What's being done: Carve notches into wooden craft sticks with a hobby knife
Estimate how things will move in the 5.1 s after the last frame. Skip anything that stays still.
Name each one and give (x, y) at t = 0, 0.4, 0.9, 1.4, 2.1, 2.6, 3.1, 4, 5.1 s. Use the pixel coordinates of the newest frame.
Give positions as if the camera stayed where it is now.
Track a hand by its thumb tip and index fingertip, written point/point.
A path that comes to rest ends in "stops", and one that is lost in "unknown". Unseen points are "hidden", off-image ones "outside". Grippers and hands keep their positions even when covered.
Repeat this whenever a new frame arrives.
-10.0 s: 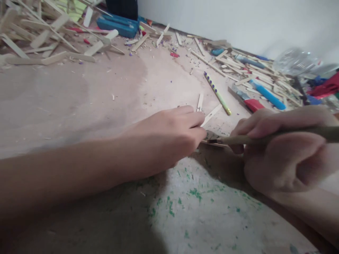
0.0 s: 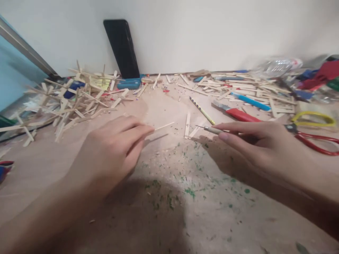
olive-handled hobby knife: (227, 133) (228, 150) (215, 167) (216, 169) (219, 168) (241, 131) (237, 142) (191, 128) (193, 132)
wooden craft stick: (157, 128) (178, 163) (183, 170) (185, 171) (183, 173) (184, 175) (179, 163) (169, 152) (174, 151)
left hand: (146, 135)/(155, 133) (167, 165)/(171, 171) (169, 169)/(172, 175) (172, 169)/(176, 179) (171, 169)/(172, 178) (171, 173)/(171, 181) (170, 166)/(169, 174) (161, 150)/(160, 161) (162, 152)/(161, 158)
right hand: (217, 135)/(212, 134) (216, 155)/(208, 152) (206, 176)/(197, 166) (210, 177)/(197, 169) (208, 174)/(195, 173) (226, 135)/(227, 129) (207, 148)/(214, 152) (164, 136)/(177, 148) (167, 142)/(175, 148)

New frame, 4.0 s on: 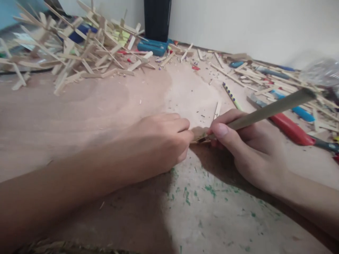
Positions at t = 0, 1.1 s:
right hand: (207, 121)/(210, 139) (205, 129)/(208, 139)

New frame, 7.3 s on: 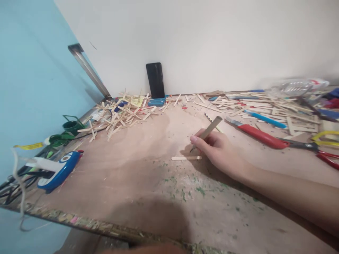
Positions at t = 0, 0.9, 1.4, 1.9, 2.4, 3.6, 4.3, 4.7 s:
olive-handled hobby knife: (207, 131) (204, 137) (204, 137) (207, 137) (200, 144) (197, 140) stops
wooden craft stick: (186, 158) (181, 154) (180, 152) (183, 155) stops
left hand: outside (171, 153)/(174, 162) (174, 150)/(175, 156) (174, 152)/(176, 158) stops
right hand: (186, 136)/(192, 145) (185, 144)/(187, 151) (184, 142)/(189, 151) (186, 143)/(188, 148) (184, 146)/(187, 149) (182, 147)/(187, 150) (182, 145)/(187, 149) (181, 147)/(186, 151)

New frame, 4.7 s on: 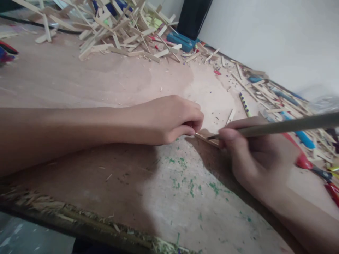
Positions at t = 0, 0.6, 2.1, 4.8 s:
olive-handled hobby knife: (270, 129) (270, 130) (288, 130) hidden
wooden craft stick: (202, 138) (203, 138) (205, 147) (198, 155)
left hand: (193, 130)/(191, 136) (193, 130)/(191, 137) (200, 140)/(194, 143) (192, 144)/(187, 156)
right hand: (221, 127)/(220, 135) (221, 127)/(221, 137) (230, 120)/(229, 127) unknown

